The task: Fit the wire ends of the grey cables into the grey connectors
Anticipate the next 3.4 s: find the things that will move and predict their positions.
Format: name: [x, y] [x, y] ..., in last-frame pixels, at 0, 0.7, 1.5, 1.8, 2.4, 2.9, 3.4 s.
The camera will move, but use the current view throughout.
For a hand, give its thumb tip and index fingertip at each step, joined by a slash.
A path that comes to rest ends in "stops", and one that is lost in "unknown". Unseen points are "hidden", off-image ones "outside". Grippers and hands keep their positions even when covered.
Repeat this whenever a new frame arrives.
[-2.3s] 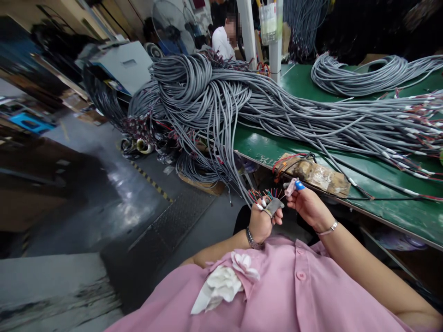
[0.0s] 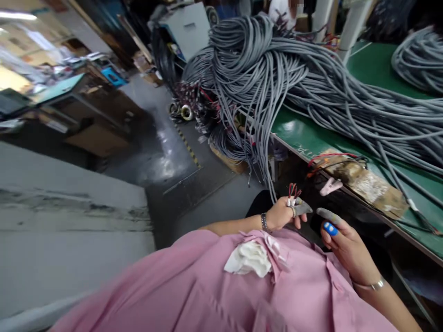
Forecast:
flat grey connector: [302, 208] [295, 217] [303, 210] stops
left hand: [310, 207]/[306, 218] [307, 219]/[308, 217] [313, 208]/[309, 214] [311, 209]/[306, 213] [315, 214]/[306, 224] [311, 208]/[306, 215] [310, 210]/[303, 219]
right hand: [327, 226]/[320, 212] [313, 211]/[310, 208] [318, 210]/[317, 213] [316, 212]/[316, 212] [316, 212]/[314, 213] [316, 210]/[314, 212] [315, 208]/[311, 207]

